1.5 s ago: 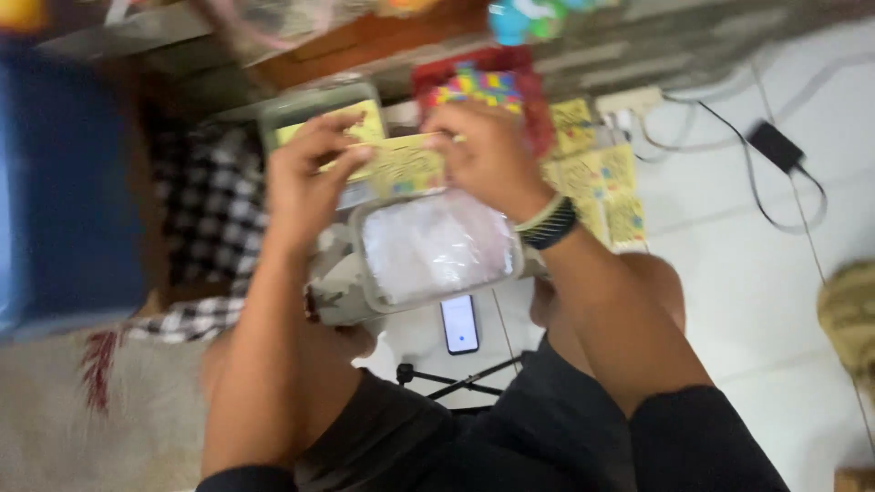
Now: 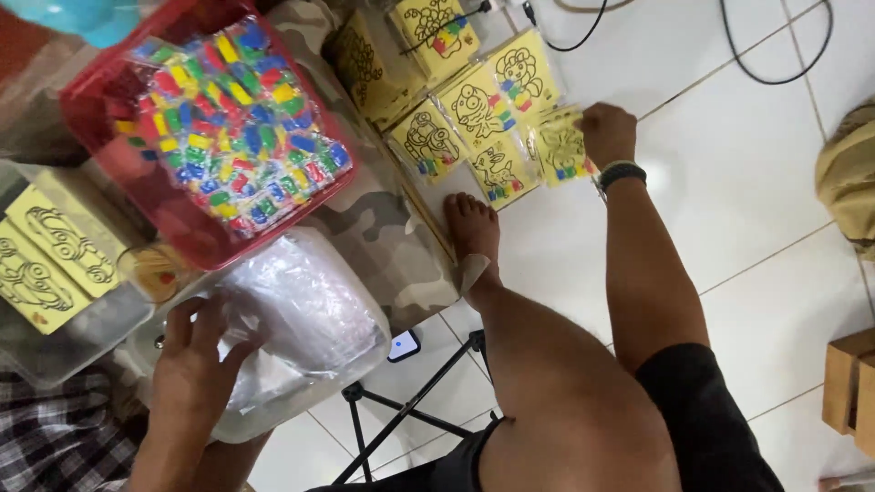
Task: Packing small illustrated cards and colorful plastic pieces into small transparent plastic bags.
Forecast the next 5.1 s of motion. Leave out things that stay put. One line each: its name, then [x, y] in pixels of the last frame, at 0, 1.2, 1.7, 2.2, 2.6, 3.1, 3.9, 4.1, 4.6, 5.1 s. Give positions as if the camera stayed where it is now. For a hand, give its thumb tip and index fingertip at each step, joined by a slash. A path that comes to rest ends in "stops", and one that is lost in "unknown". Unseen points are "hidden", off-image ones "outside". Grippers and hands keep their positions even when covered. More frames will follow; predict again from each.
bagged yellow card with colorful pieces: [563, 145] [488, 265] [488, 265] [488, 265] [488, 265] [488, 265] [488, 265] hidden hidden hidden
small transparent plastic bag: hidden [303, 287] [285, 299] [284, 297] [167, 450] [117, 422] outside outside outside outside
left hand: [249, 348]/[224, 300] [255, 306]/[256, 285] [243, 331]/[240, 311] [277, 311]/[271, 289] [41, 424]/outside [180, 428]/[106, 348] [58, 426]/[48, 429] [34, 415]/[15, 413] outside outside
right hand: [583, 123]/[584, 122] [239, 313]/[174, 274] [319, 267]/[320, 259] [213, 263]/[213, 274] [78, 388]/[70, 396] outside [63, 419]/[53, 422] [26, 367]/[20, 365] [134, 354]/[117, 354] [86, 293]/[45, 290]

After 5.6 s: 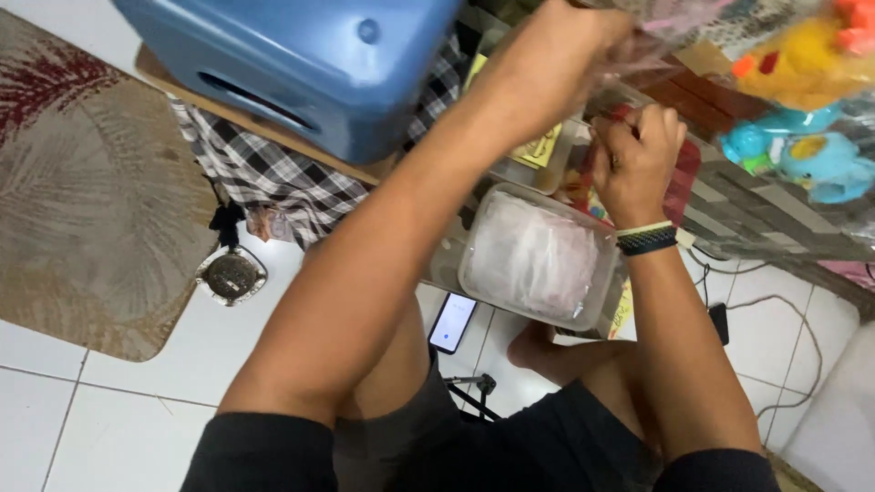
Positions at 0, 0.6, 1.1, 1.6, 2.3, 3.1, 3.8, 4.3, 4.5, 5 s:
small transparent plastic bag: [654, 38] [656, 81] [657, 80] [674, 60] [687, 192] [670, 230] [666, 246] [675, 238] [677, 236] [704, 232]
yellow card with car drawing: hidden hidden hidden [675, 165] [849, 209] [803, 221] [777, 230] [756, 229] [756, 227] [721, 245]
left hand: [599, 78]/[609, 63] [601, 102]/[610, 98] [601, 102]/[610, 96] [614, 100]/[622, 78] [686, 204]/[698, 184] [692, 234]/[707, 221] [693, 230]/[694, 230] [692, 227]/[692, 226] [694, 220]/[694, 220] [693, 226]/[699, 221]
right hand: [601, 137]/[595, 125] [539, 169]/[538, 148] [548, 159]/[544, 156] [688, 188]/[694, 175] [862, 231]/[867, 235] [834, 226]/[830, 225] [798, 227]/[809, 212] [776, 228]/[799, 227] [781, 230]/[800, 220] [744, 241]/[759, 229]

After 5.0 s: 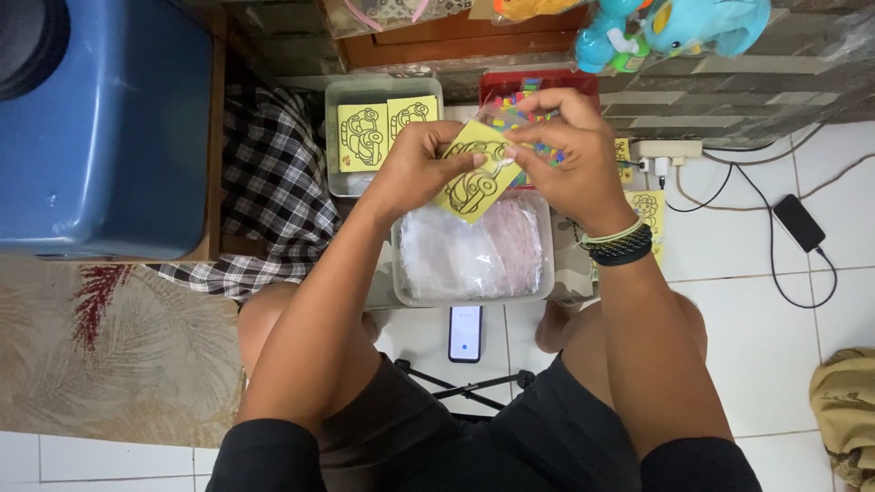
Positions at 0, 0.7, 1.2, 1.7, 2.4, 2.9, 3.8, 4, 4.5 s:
small transparent plastic bag: [479, 164] [470, 171] [471, 173] [467, 177] [481, 169] [485, 164] [466, 111] [450, 110] [431, 109]
yellow card with car drawing: [473, 172] [461, 185] [462, 186] [461, 189] [472, 184] [475, 176] [459, 140] [440, 139] [426, 135]
left hand: [475, 162]/[481, 154] [476, 155]/[483, 139] [479, 156]/[488, 139] [479, 163]/[488, 147] [482, 172]/[490, 158] [476, 162]/[482, 154] [449, 137]/[452, 128] [430, 137]/[432, 124] [414, 130]/[415, 121]
right hand: [512, 154]/[509, 139] [490, 173]/[489, 152] [487, 168]/[489, 156] [486, 167]/[486, 157] [503, 143]/[505, 145] [501, 149]/[509, 141] [585, 129]/[588, 128] [582, 153]/[580, 150] [550, 166]/[546, 157]

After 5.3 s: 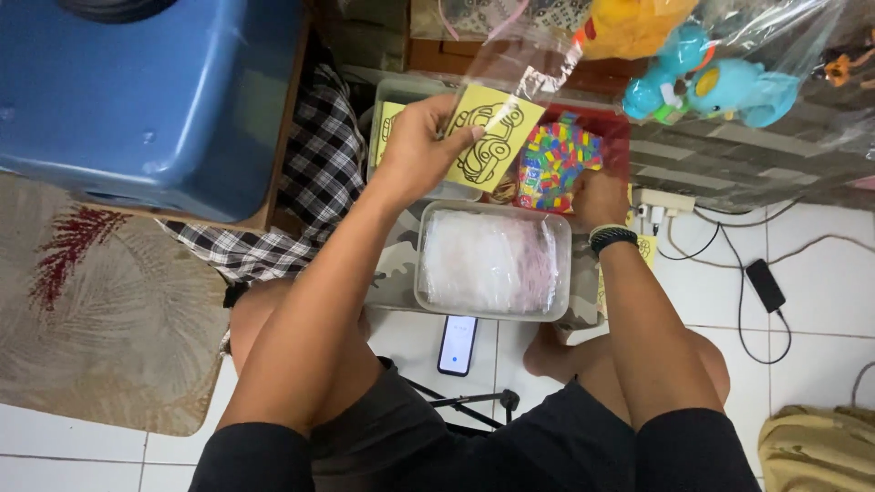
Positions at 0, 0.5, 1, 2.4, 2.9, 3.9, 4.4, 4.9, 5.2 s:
small transparent plastic bag: [503, 107] [526, 121] [533, 132] [553, 174] [548, 175] [553, 164] [548, 166] [543, 167] [516, 107]
yellow card with car drawing: [489, 137] [509, 146] [519, 156] [540, 188] [533, 189] [538, 182] [535, 181] [530, 179] [510, 130]
small strip of colorful plastic pieces: hidden [615, 142] [642, 116] [574, 172] [565, 177] [555, 181] [552, 182] [549, 182] [529, 127]
left hand: [474, 135]/[480, 119] [498, 143]/[501, 130] [510, 151]/[509, 146] [528, 189]/[527, 186] [525, 183]/[527, 178] [528, 172]/[532, 170] [531, 171]/[539, 168] [531, 172]/[536, 165] [499, 120]/[503, 108]
right hand: [585, 196]/[577, 191] [634, 137]/[640, 130] [642, 135]/[650, 110] [576, 158]/[577, 155] [572, 170]/[577, 169] [590, 150]/[648, 91] [567, 155]/[565, 166] [556, 165]/[567, 152] [577, 156]/[575, 150]

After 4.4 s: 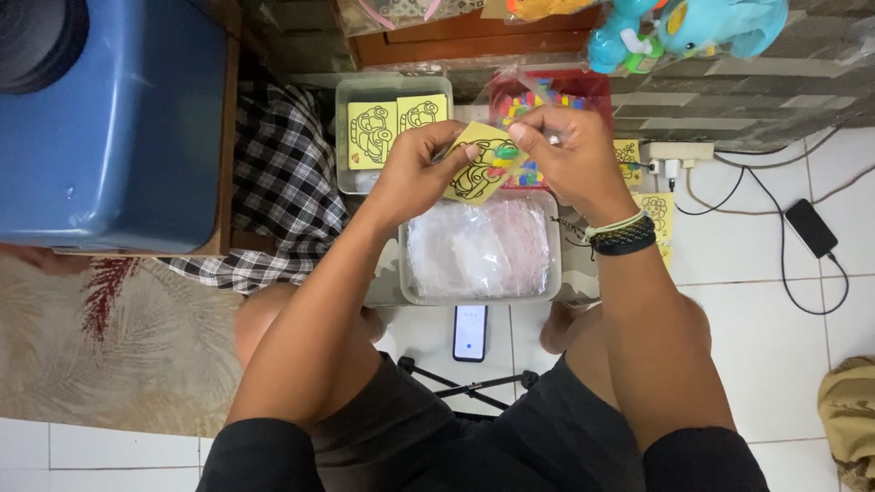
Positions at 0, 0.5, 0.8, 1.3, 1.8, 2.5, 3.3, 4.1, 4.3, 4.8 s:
small transparent plastic bag: [492, 145] [488, 146] [445, 89] [437, 82] [421, 74] [422, 75] [423, 84] [492, 152] stops
yellow card with car drawing: [481, 163] [477, 161] [444, 114] [435, 111] [417, 101] [418, 104] [418, 110] [484, 165] [482, 173] [483, 176]
small strip of colorful plastic pieces: [499, 161] [497, 161] [463, 107] [452, 105] [434, 98] [434, 101] [438, 107] [490, 164] [495, 174] [498, 179]
thin wooden stick: hidden hidden hidden hidden hidden hidden hidden [573, 98] [523, 120] [496, 152]
left hand: [474, 154]/[482, 149] [475, 154]/[479, 146] [429, 105]/[433, 92] [420, 102]/[422, 85] [402, 93]/[407, 80] [402, 97]/[408, 84] [408, 103]/[414, 92] [474, 161]/[473, 153] [473, 170]/[472, 160] [476, 175]/[478, 168]
right hand: [511, 130]/[511, 141] [502, 142]/[514, 126] [527, 128]/[524, 122] [463, 181]/[462, 173] [466, 179]/[476, 179] [479, 178]/[477, 177] [483, 164]/[482, 161] [602, 89]/[633, 80] [549, 106]/[560, 100] [501, 131]/[508, 122]

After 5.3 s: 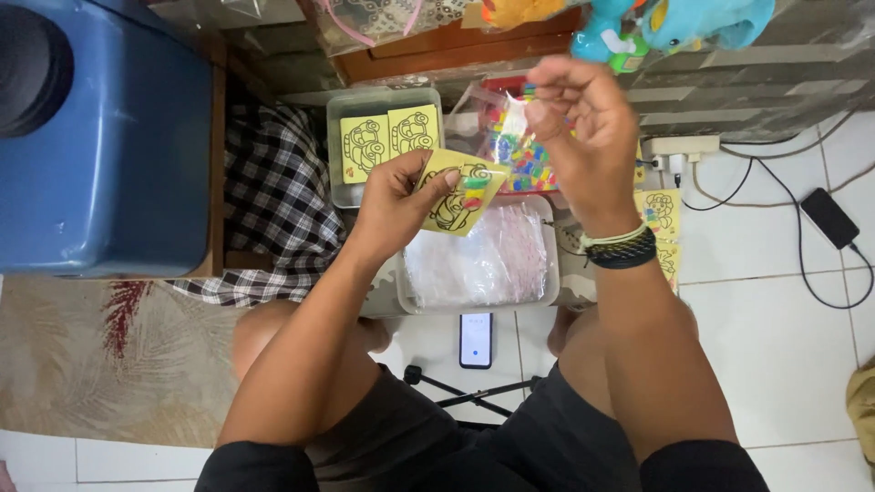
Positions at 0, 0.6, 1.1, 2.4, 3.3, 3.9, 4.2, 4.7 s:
small transparent plastic bag: [470, 169] [462, 161] [463, 155] [458, 154] [448, 151] [451, 170] [475, 175] [637, 158]
yellow card with car drawing: [458, 193] [455, 184] [459, 175] [455, 174] [448, 174] [451, 172] [475, 175] [637, 158]
small strip of colorful plastic pieces: [473, 193] [471, 186] [473, 178] [454, 201] [454, 206] [455, 191] [484, 196] [648, 189]
left hand: [453, 178]/[453, 175] [445, 162]/[446, 172] [445, 157]/[452, 134] [433, 161]/[387, 77] [434, 147]/[439, 117] [441, 154]/[444, 145] [446, 161]/[447, 159] [451, 171]/[453, 163]
right hand: [524, 100]/[533, 68] [484, 142]/[483, 150] [483, 143]/[488, 152] [489, 143]/[488, 145] [469, 157]/[466, 126] [481, 156]/[485, 150] [503, 166]/[504, 149] [668, 140]/[678, 140]

